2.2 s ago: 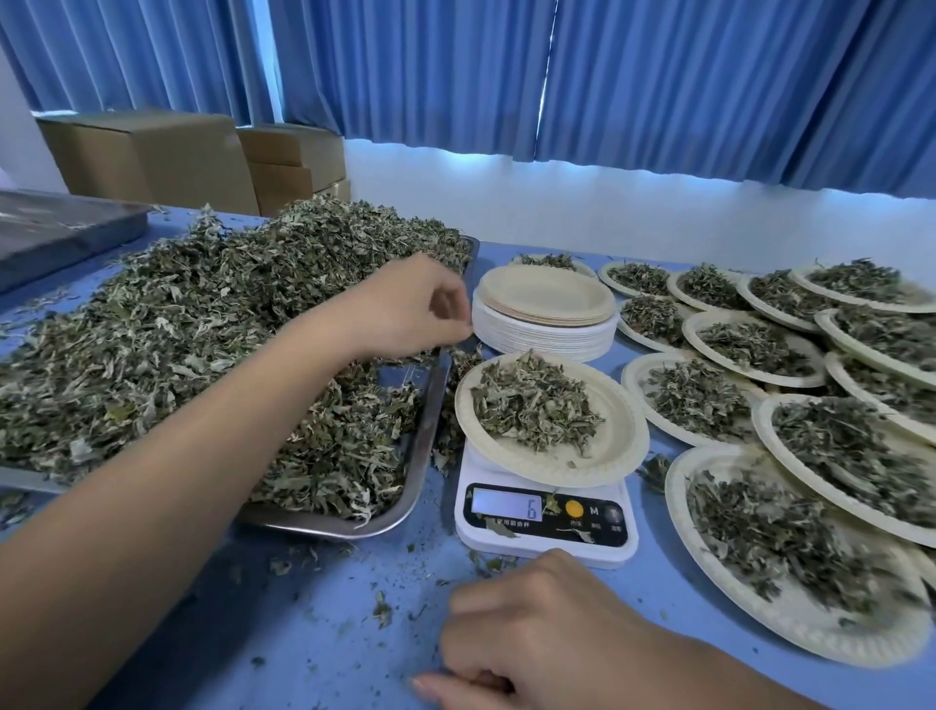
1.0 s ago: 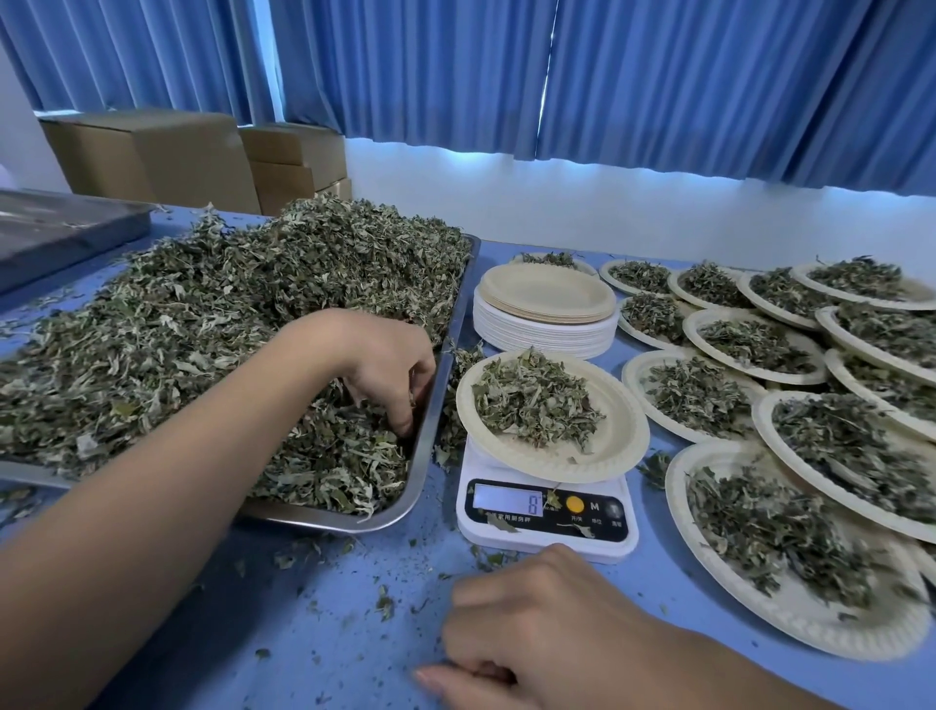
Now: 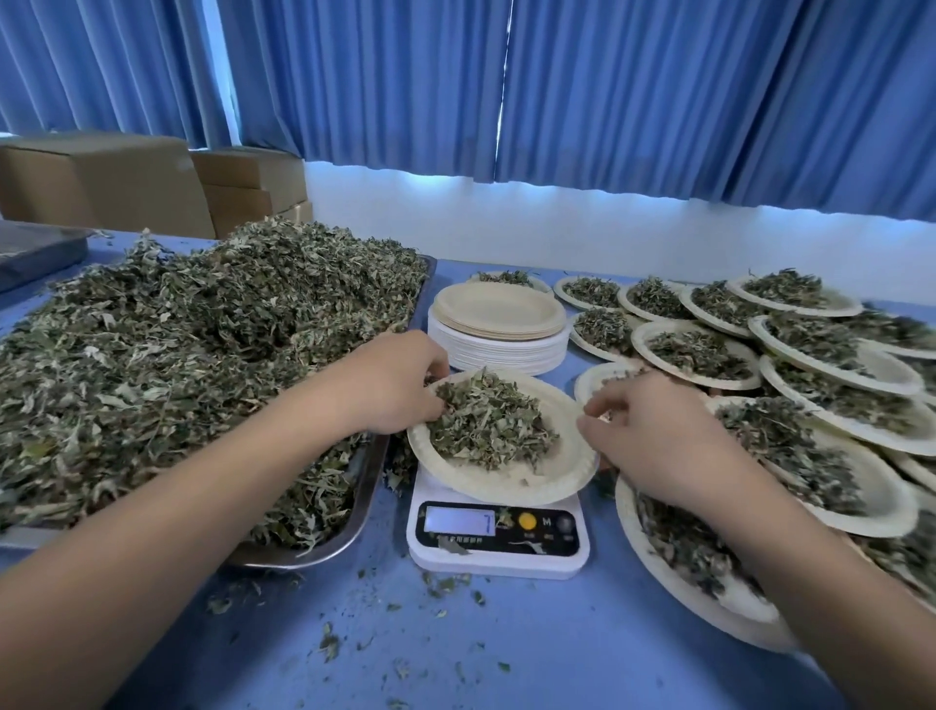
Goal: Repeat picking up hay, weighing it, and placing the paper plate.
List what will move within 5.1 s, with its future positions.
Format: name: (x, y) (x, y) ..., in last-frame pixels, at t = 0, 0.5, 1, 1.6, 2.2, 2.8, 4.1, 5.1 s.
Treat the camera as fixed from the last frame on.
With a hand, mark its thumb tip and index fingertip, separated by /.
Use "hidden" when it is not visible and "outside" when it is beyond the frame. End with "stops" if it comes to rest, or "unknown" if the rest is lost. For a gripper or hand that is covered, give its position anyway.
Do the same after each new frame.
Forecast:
paper plate: (503, 436) (575, 265) (564, 257) (561, 284) stops
paper plate: (499, 309) (499, 309) (499, 309) (499, 309) (499, 309) (490, 304) (494, 314) (503, 425)
left hand: (441, 399)/(451, 384) (507, 234)/(508, 236) (518, 253)/(516, 252) (460, 253)/(453, 255) (434, 280)/(440, 277) (482, 324)/(486, 325) (467, 334)/(474, 332) (386, 350)/(388, 302)
right hand: (581, 418)/(586, 429) (650, 265)/(656, 276) (617, 255)/(625, 244) (611, 241)/(606, 237) (485, 297)/(524, 317) (488, 324)/(498, 340) (546, 350)/(538, 349) (374, 612)/(451, 640)

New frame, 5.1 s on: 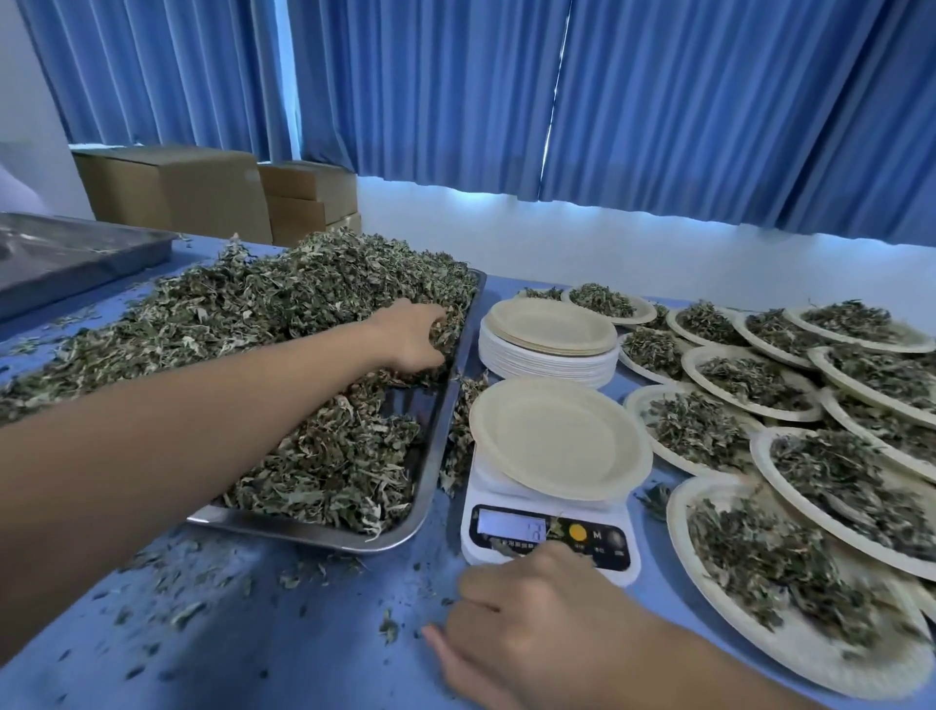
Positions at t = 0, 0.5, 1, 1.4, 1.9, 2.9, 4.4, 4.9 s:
paper plate: (560, 438) (560, 438) (560, 438) (560, 438) (560, 438) (560, 438) (637, 348) (684, 294)
handful of hay: hidden hidden (417, 351) (402, 342) (510, 328) (558, 426) (627, 338) (681, 286)
left hand: (439, 358)/(443, 312) (439, 357)/(440, 322) (437, 366)/(436, 316) (426, 345)/(430, 291) (529, 330)/(518, 315) (403, 403)/(413, 370) (564, 320)/(545, 323) (619, 275)/(622, 268)
right hand: (432, 605)/(504, 641) (426, 614)/(499, 649) (415, 622)/(485, 647) (418, 631)/(493, 664) (420, 629)/(489, 665) (419, 638)/(493, 653) (704, 345)/(693, 331) (728, 293)/(743, 287)

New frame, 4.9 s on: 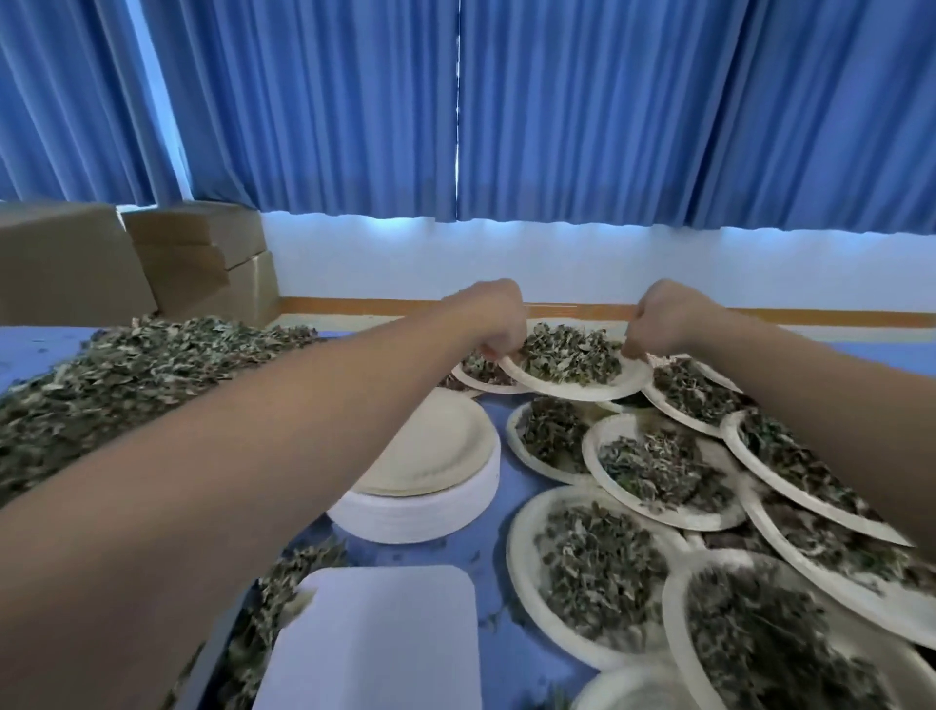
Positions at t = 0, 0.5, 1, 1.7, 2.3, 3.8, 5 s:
paper plate: (573, 365) (560, 381) (556, 393) stops
paper plate: (427, 439) (427, 439) (427, 439) (410, 439) (405, 442) outside outside
handful of hay: (569, 354) (558, 380) (554, 389) stops
left hand: (497, 347)/(497, 340) (492, 360)/(497, 367) (467, 368)/(469, 376) (395, 486)/(409, 495) (388, 487)/(408, 484) outside outside/(224, 585)
right hand: (626, 354)/(641, 343) (617, 345)/(617, 345) (507, 349)/(502, 356) (416, 487)/(413, 497) (394, 499)/(404, 499) outside outside

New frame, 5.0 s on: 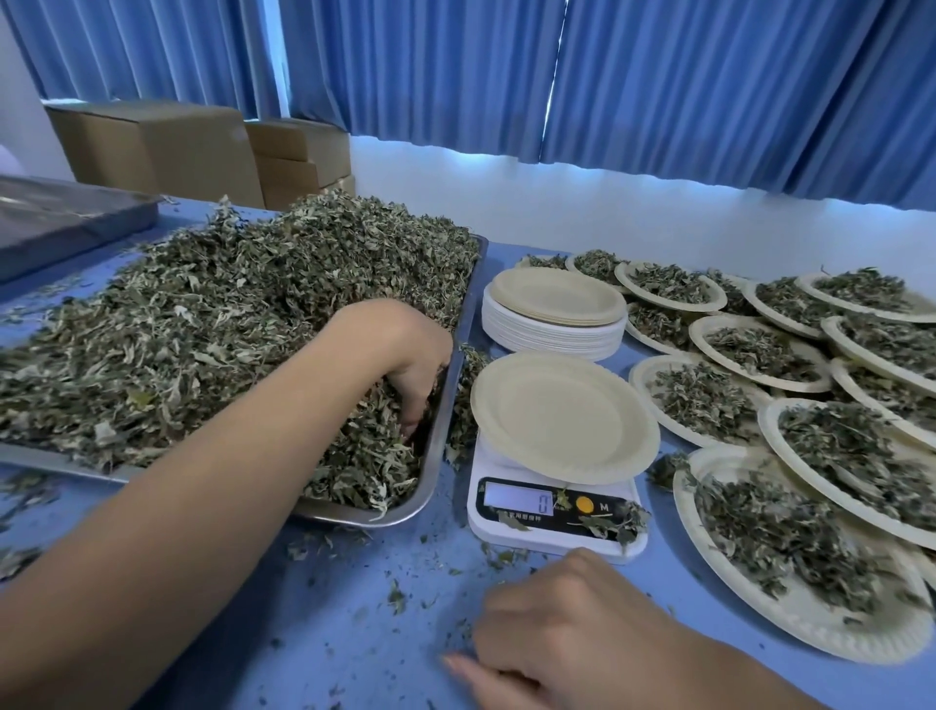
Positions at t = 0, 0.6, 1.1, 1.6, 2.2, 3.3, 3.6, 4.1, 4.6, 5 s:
handful of hay: hidden (419, 320) (548, 392) (561, 401) stops
pinch of hay: hidden hidden hidden hidden hidden (412, 334) (498, 285) hidden hidden hidden
left hand: (413, 432)/(430, 368) (426, 335)/(447, 295) (576, 381)/(571, 349) (424, 394)/(424, 373) (398, 451)/(407, 413) (431, 343)/(437, 313) (517, 302)/(508, 279) (575, 318)/(557, 317) (412, 402)/(416, 383) (401, 401)/(404, 396)

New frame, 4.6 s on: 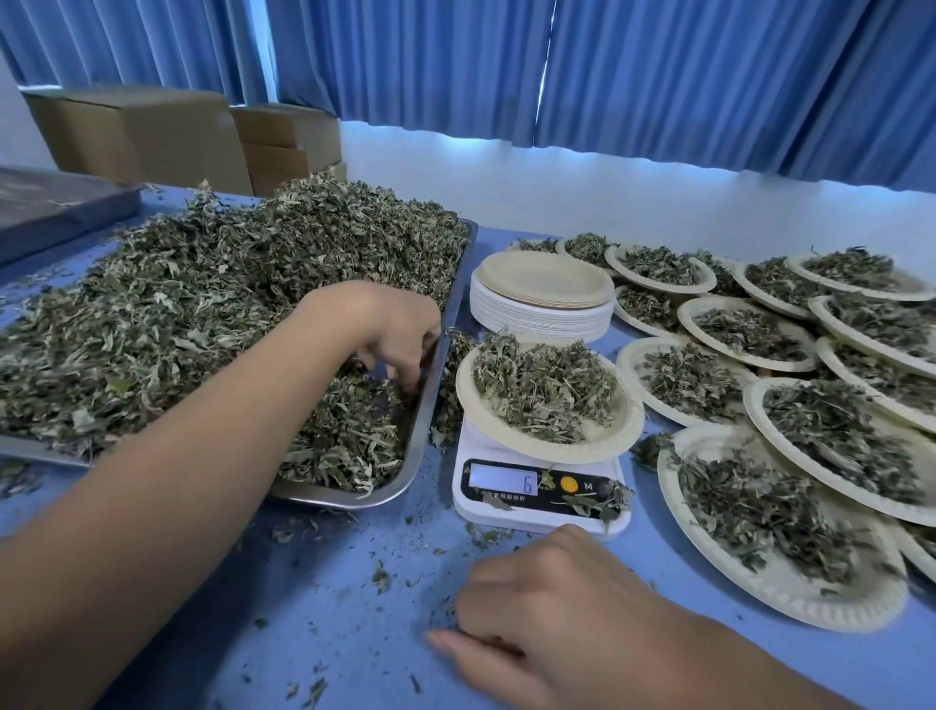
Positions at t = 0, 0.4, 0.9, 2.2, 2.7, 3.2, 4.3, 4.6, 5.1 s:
paper plate: (550, 397) (550, 397) (550, 397) outside outside outside hidden hidden hidden
handful of hay: (546, 385) (546, 385) (546, 385) outside outside outside hidden hidden hidden
left hand: (399, 387)/(403, 368) (389, 385)/(392, 381) (416, 355)/(424, 347) (934, 276)/(908, 277) outside outside (598, 262)/(600, 268) (522, 286)/(526, 282) (534, 298)/(543, 296)
right hand: (431, 610)/(513, 633) (433, 613)/(512, 636) (439, 600)/(515, 631) outside outside outside (635, 267)/(624, 277) (553, 287)/(554, 300) (550, 302)/(544, 308)

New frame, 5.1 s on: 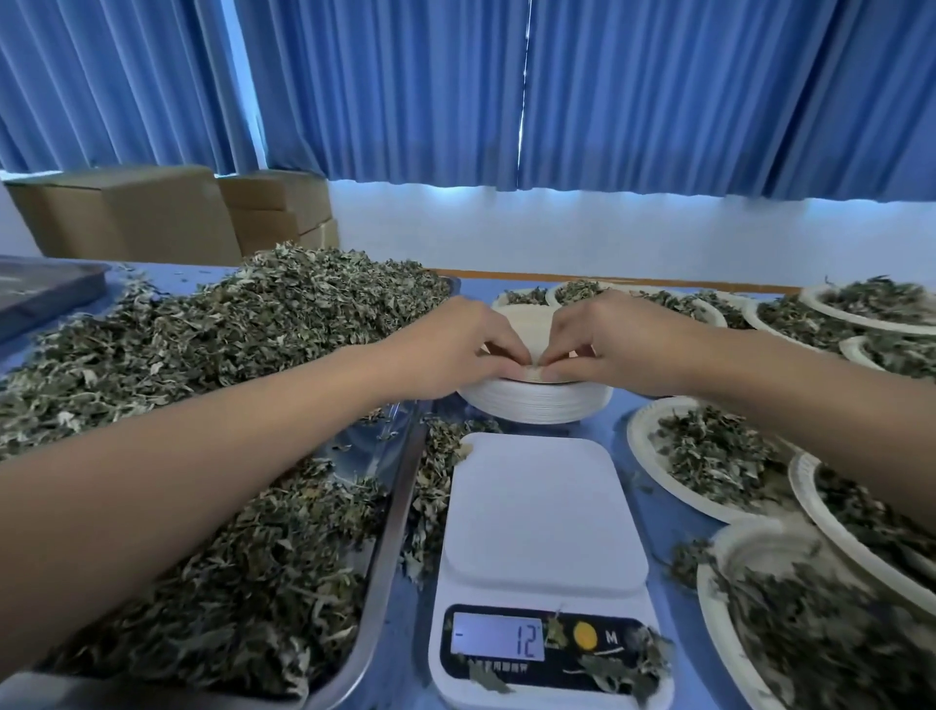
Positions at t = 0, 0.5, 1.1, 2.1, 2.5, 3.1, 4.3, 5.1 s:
paper plate: (534, 338) (531, 337) (530, 328) (530, 338) (528, 337) (521, 323) (524, 524) (524, 524)
left hand: (521, 370)/(531, 366) (518, 369)/(528, 365) (521, 342)/(517, 352) (510, 347)/(522, 355) (504, 346)/(517, 356) (496, 329)/(511, 335) (368, 484)/(340, 426) (358, 489)/(386, 427)
right hand: (540, 375)/(534, 380) (535, 375)/(528, 383) (550, 335)/(576, 343) (539, 352)/(529, 359) (536, 347)/(567, 362) (550, 321)/(542, 306) outside outside

